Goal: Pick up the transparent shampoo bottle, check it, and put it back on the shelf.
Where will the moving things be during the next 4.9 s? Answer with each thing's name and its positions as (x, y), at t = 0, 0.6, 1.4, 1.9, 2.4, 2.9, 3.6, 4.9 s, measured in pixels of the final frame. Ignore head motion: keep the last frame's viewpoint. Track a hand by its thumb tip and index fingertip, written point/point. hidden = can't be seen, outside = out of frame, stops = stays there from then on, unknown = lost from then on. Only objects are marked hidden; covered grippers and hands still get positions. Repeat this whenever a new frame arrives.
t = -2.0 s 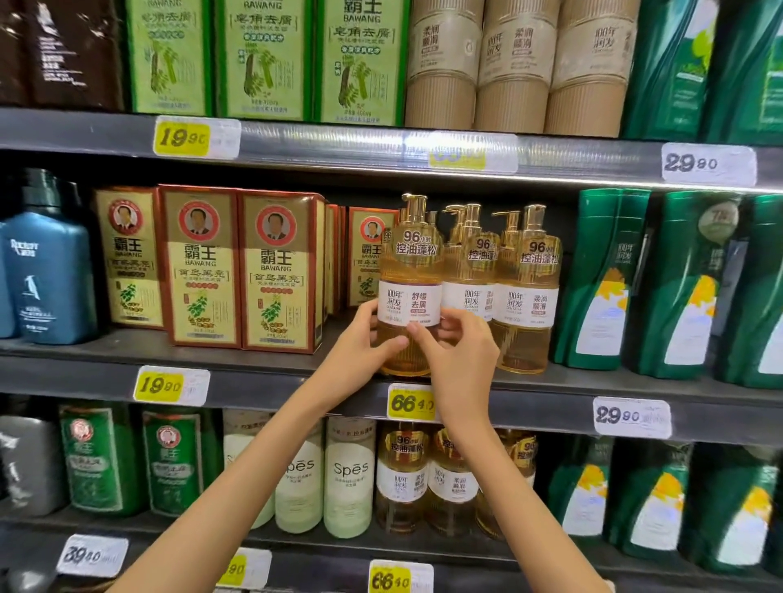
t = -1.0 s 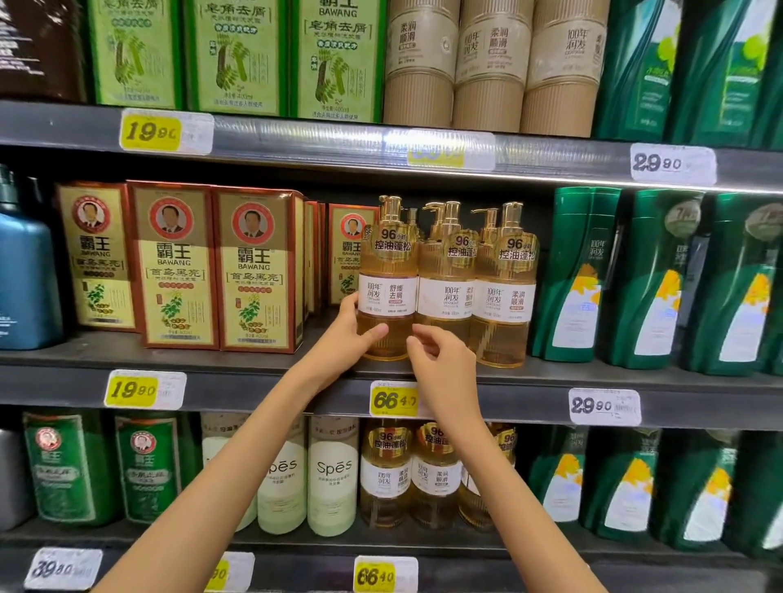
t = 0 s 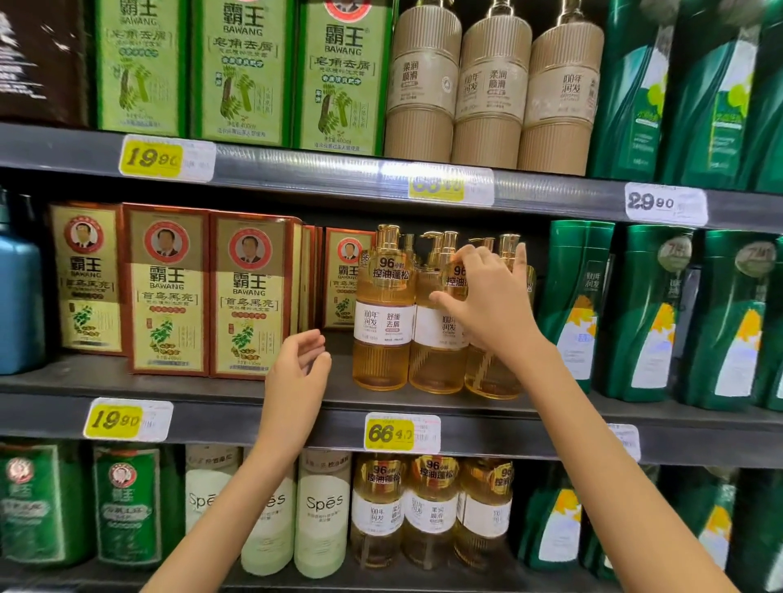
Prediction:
transparent amber pump shampoo bottle: (438, 323) (443, 328) (446, 340) (463, 456) (455, 497) (446, 496) (429, 514) (425, 534)
left hand: (324, 350)/(322, 326) (328, 350)/(332, 321) (450, 398)/(413, 334) (505, 523)/(453, 447) (431, 531)/(466, 507) (433, 565)/(474, 531) (435, 534)/(431, 505) (419, 584)/(423, 476)
right hand: (432, 286)/(455, 248) (432, 296)/(457, 269) (415, 341)/(456, 271) (450, 392)/(424, 371) (472, 426)/(423, 413) (469, 433)/(401, 421) (456, 463)/(400, 462) outside/(419, 488)

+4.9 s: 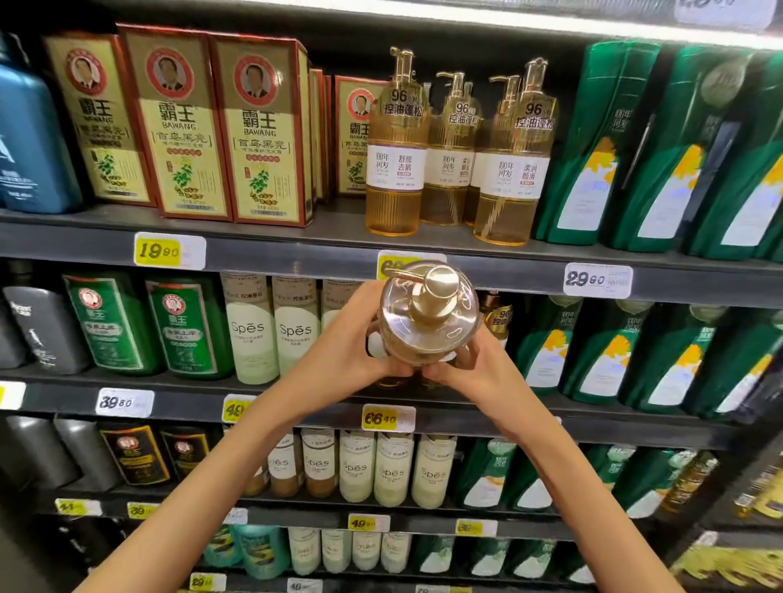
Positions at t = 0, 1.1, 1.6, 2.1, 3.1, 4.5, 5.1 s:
transparent amber pump shampoo bottle: (426, 323) (454, 280) (480, 172) (470, 174) (456, 168) stops
transparent amber pump shampoo bottle: (514, 170) (514, 170) (514, 170) (514, 170) (514, 170) (515, 166) (525, 236)
left hand: (420, 365)/(426, 280) (475, 286)/(447, 262) (444, 163)/(450, 165) (432, 196)/(436, 176) (410, 216)/(423, 201) (409, 220)/(421, 200) (485, 281)/(494, 268)
right hand: (415, 368)/(424, 302) (438, 327)/(452, 278) (458, 195)/(476, 175) (443, 203)/(482, 173) (435, 209)/(484, 186) (496, 178)/(515, 171) (505, 239)/(509, 244)

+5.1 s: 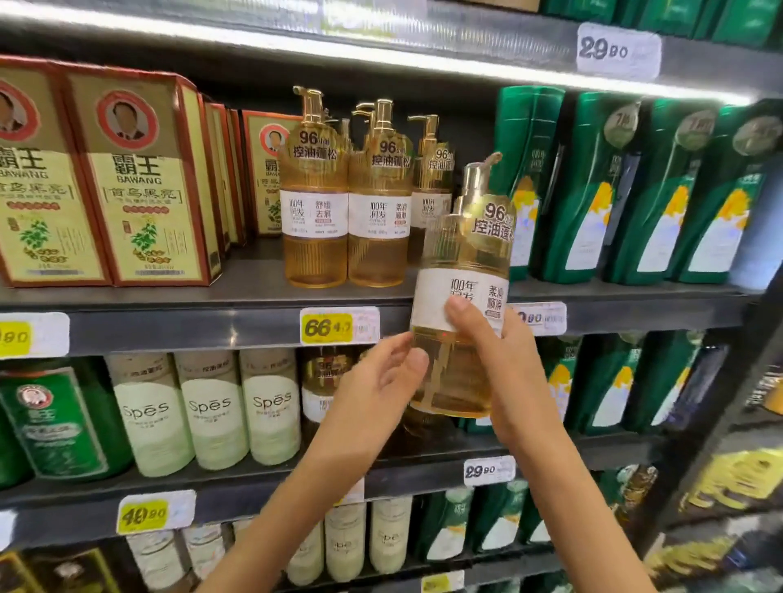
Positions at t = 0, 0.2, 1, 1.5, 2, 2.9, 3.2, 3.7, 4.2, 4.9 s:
transparent amber pump shampoo bottle: (460, 303) (433, 371) (394, 461) (395, 454) (375, 455) (368, 469) (361, 473) (353, 503) (377, 557) (462, 300)
left hand: (422, 357)/(431, 326) (443, 406)/(433, 395) (418, 519)/(401, 456) (419, 545)/(408, 469) (347, 513)/(382, 465) (362, 490)/(398, 472) (352, 505)/(360, 459) (355, 567)/(346, 483) (385, 545)/(395, 542) (461, 324)/(467, 299)
right hand: (439, 301)/(445, 297) (400, 370)/(429, 358) (380, 444)/(380, 407) (394, 428)/(368, 412) (379, 435)/(365, 410) (361, 443)/(345, 420) (352, 503)/(350, 444) (335, 565)/(350, 468) (363, 539)/(345, 542) (464, 310)/(454, 303)

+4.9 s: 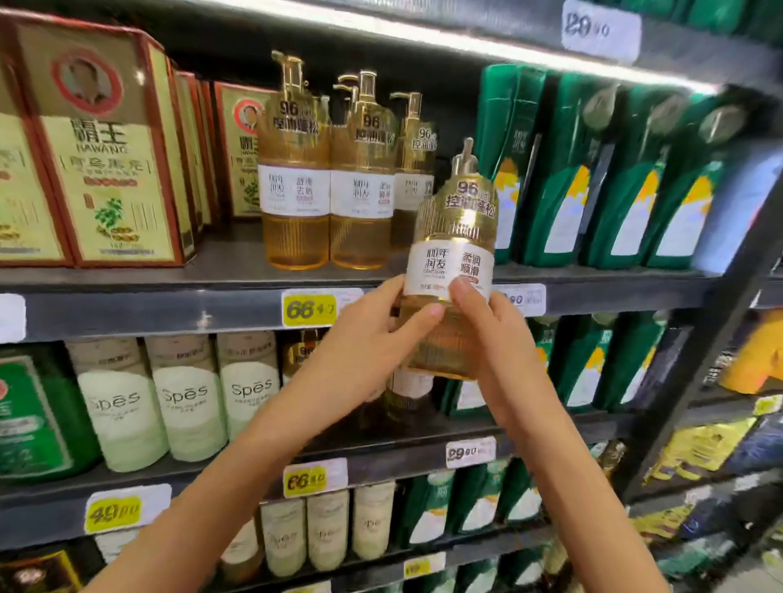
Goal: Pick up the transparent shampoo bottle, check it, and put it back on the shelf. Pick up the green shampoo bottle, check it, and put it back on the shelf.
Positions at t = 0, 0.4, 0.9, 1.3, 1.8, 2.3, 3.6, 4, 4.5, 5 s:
transparent amber pump shampoo bottle: (449, 275) (455, 204) (439, 204) (429, 205) (419, 202) stops
green shampoo bottle with yellow flower: (505, 163) (505, 163) (505, 163) (505, 163) (505, 163) (505, 163) (520, 310) (516, 394) (554, 430) (557, 437)
left hand: (448, 300)/(453, 275) (453, 220)/(457, 193) (428, 244)/(421, 199) (409, 258)/(413, 218) (378, 259)/(394, 241) (381, 268)/(403, 255) (522, 349)/(498, 353) (496, 434)/(496, 429) (532, 478)/(515, 454) (568, 500)/(573, 472)
right hand: (450, 286)/(438, 283) (457, 201)/(443, 213) (433, 218)/(439, 192) (418, 234)/(450, 210) (403, 240)/(442, 218) (493, 190)/(524, 172) (494, 317)/(523, 304) (527, 385)/(494, 369) (559, 414)/(526, 405) (549, 424)/(534, 402)

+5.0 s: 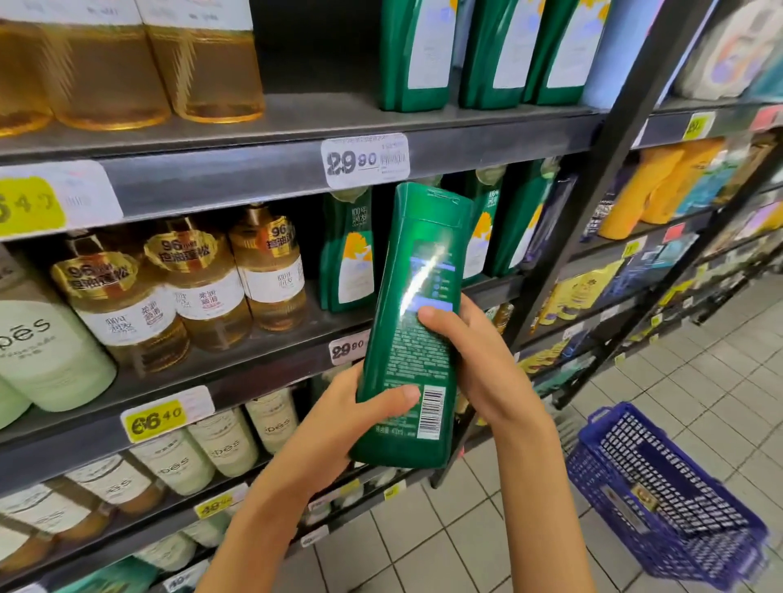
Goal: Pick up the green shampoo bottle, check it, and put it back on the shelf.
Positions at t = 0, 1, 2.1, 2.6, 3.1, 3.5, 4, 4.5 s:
green shampoo bottle with yellow flower: (416, 326) (410, 351) (422, 402) (469, 303) (369, 48) outside outside outside
left hand: (426, 392)/(436, 359) (413, 388)/(412, 351) (428, 402)/(431, 413) (457, 377)/(454, 336) (385, 140)/(365, 89) (364, 9)/outside (356, 82)/(313, 22) (336, 77)/(300, 35)
right hand: (411, 311)/(403, 287) (409, 345)/(425, 288) (428, 390)/(412, 410) (463, 358)/(464, 318) (389, 88)/(377, 89) outside outside (400, 75)/(393, 41)

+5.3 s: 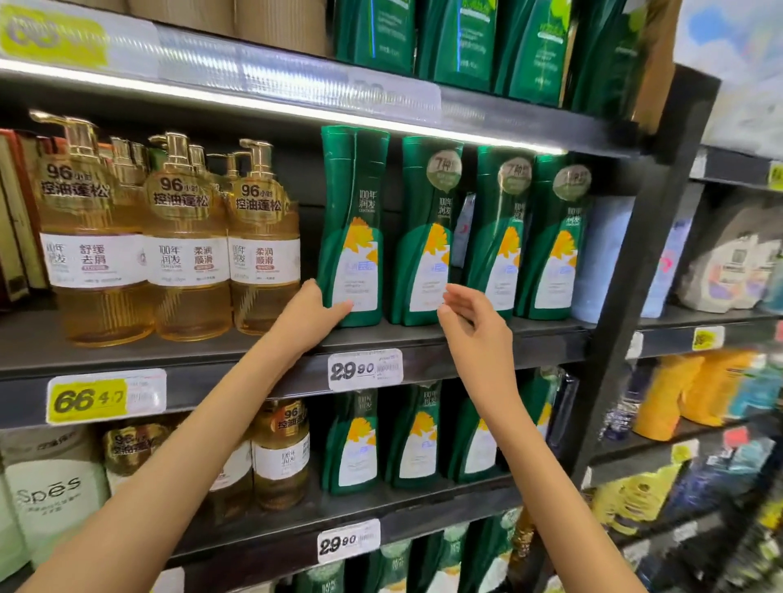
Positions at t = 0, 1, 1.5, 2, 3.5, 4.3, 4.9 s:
green shampoo bottle with round sticker: (426, 232) (430, 232) (464, 250) (460, 483) (408, 555) (384, 586) outside
left hand: (349, 301)/(333, 288) (355, 325)/(352, 289) (401, 330)/(391, 304) (486, 567)/(461, 517) outside/(369, 563) outside outside
right hand: (441, 304)/(443, 283) (422, 254)/(452, 227) (461, 257)/(487, 232) (464, 461)/(436, 445) (388, 549)/(382, 530) (380, 570)/(369, 534) outside

